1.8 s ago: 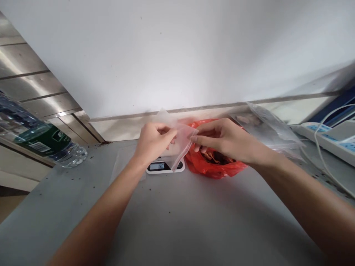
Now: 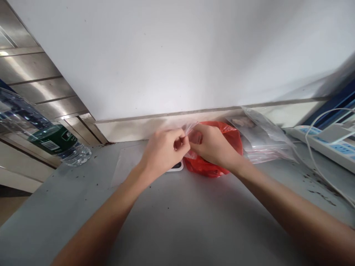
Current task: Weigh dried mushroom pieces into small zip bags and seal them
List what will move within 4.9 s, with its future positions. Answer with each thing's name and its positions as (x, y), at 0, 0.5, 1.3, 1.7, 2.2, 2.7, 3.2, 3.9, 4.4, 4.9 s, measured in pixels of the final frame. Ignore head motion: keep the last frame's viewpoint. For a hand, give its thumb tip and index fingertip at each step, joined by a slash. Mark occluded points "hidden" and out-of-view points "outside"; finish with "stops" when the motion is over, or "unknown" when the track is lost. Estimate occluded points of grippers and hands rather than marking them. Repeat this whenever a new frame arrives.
small clear zip bag: (187, 139) (184, 144) (185, 145) (186, 147) (187, 147) (187, 148) (186, 148) (188, 147) (187, 144) (178, 138)
left hand: (181, 138)/(179, 149) (197, 157)/(192, 117) (197, 162)/(190, 130) (197, 161)/(191, 137) (198, 160)/(192, 136) (196, 162)/(194, 136) (198, 159)/(192, 137) (206, 156)/(197, 127) (205, 146)/(200, 123) (194, 131)/(182, 123)
right hand: (190, 143)/(189, 144) (194, 143)/(187, 143) (215, 161)/(212, 153) (215, 163)/(212, 157) (202, 157)/(199, 153) unknown

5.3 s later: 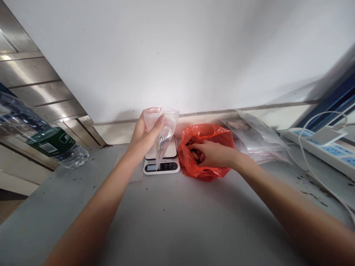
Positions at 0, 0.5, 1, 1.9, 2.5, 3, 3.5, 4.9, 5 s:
small clear zip bag: (163, 133) (179, 147) (178, 146) (166, 148) stops
left hand: (167, 114)/(161, 111) (194, 153)/(188, 137) (195, 150)/(187, 129) (153, 155)/(163, 136) (155, 156)/(164, 136) (153, 153)/(163, 136) (153, 154)/(164, 137) (154, 154)/(165, 134) (156, 156)/(170, 134)
right hand: (200, 164)/(191, 158) (206, 150)/(199, 151) (189, 146)/(177, 133) (191, 151)/(191, 159) (206, 151)/(201, 156) (206, 147)/(203, 150) (205, 147)/(205, 150) (200, 154)/(204, 159) (197, 153)/(200, 158)

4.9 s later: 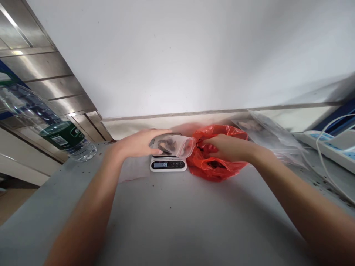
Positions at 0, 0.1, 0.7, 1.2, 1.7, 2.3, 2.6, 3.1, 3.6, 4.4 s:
small clear zip bag: (173, 146) (174, 145) (170, 142) (181, 142) (181, 138) (185, 156) (185, 158) (182, 149) (183, 146) (202, 147)
left hand: (161, 151)/(173, 132) (164, 153)/(178, 131) (167, 128)/(166, 136) (172, 132)/(171, 117) (173, 120)/(172, 129) (189, 135)/(187, 149) (186, 142)/(177, 154) (170, 130)/(160, 144) (170, 127)/(161, 142) (196, 143)/(188, 151)
right hand: (208, 153)/(213, 158) (205, 152)/(208, 157) (191, 144)/(184, 136) (199, 137)/(212, 141) (206, 134)/(207, 137) (191, 139)/(192, 149) (189, 144)/(190, 154) (195, 138)/(199, 144) (209, 132)/(216, 138) (216, 146)/(215, 151)

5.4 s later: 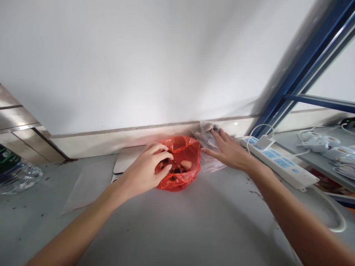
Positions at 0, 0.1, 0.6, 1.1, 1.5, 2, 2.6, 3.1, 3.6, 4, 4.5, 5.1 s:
small clear zip bag: (90, 185) (90, 185) (90, 185) (85, 194) (83, 170) (117, 148) (124, 157) (132, 153) (134, 163) (130, 152) (136, 157) (136, 156)
left hand: (171, 163)/(173, 162) (172, 165)/(175, 165) (118, 165)/(111, 173) (109, 182)/(91, 186) (95, 159)/(83, 169) (124, 136)/(121, 149) (135, 145)/(126, 159) (132, 148)/(127, 161) (154, 187)/(153, 132) (146, 166)/(141, 139) (149, 169)/(147, 144) (149, 166)/(148, 141)
right hand: (200, 146)/(209, 129) (200, 141)/(207, 127) (150, 151)/(143, 156) (129, 170)/(131, 174) (135, 162)/(141, 170) (145, 150)/(150, 139) (138, 161)/(150, 161) (152, 147)/(152, 148) (145, 161)/(143, 164) (160, 146)/(176, 157) (171, 169)/(173, 167) (165, 170)/(161, 169)

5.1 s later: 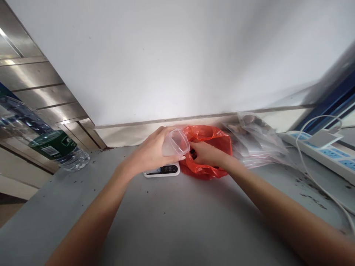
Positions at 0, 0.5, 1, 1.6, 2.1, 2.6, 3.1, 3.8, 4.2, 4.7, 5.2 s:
small clear zip bag: (176, 143) (175, 146) (183, 155) (183, 152) (171, 147) (169, 146) (178, 154) (174, 151) (167, 149) (163, 152) (163, 152)
handful of dried mushroom pieces: hidden hidden (205, 141) (193, 145) (164, 162) (157, 165) hidden hidden hidden hidden hidden
left hand: (184, 155)/(180, 131) (183, 159)/(180, 132) (195, 172)/(185, 144) (199, 158)/(192, 139) (186, 144)/(180, 132) (183, 146)/(174, 131) (191, 162)/(183, 142) (185, 159)/(187, 135) (161, 151)/(165, 139) (150, 139)/(162, 134) (154, 136)/(163, 135)
right hand: (194, 162)/(189, 160) (189, 156)/(188, 162) (200, 145)/(199, 147) (188, 144)/(185, 146) (196, 141)/(202, 145) (205, 161)/(204, 161) (187, 145)/(186, 143) (189, 146)/(190, 146) (186, 149)/(188, 146) (195, 151)/(196, 155) (194, 164)/(192, 162)

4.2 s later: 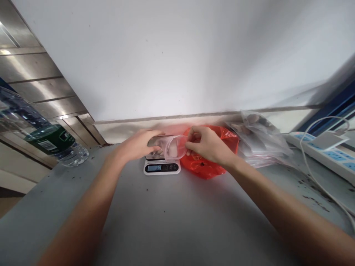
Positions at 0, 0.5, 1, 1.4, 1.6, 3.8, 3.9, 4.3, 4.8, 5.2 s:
small clear zip bag: (168, 147) (163, 150) (163, 150) (163, 150) (161, 150) (163, 154) (163, 154) (165, 155) (163, 152) (163, 150)
left hand: (162, 148)/(166, 136) (151, 136)/(163, 131) (155, 132)/(164, 132) (154, 134)/(162, 133) (146, 148)/(161, 142) (145, 138)/(154, 136) (147, 135)/(154, 135) (161, 158)/(164, 148) (155, 153)/(158, 151) (160, 144)/(159, 148)
right hand: (188, 147)/(190, 144) (197, 149)/(198, 153) (195, 163)/(193, 161) (191, 151)/(194, 154) (178, 151)/(174, 159) unknown

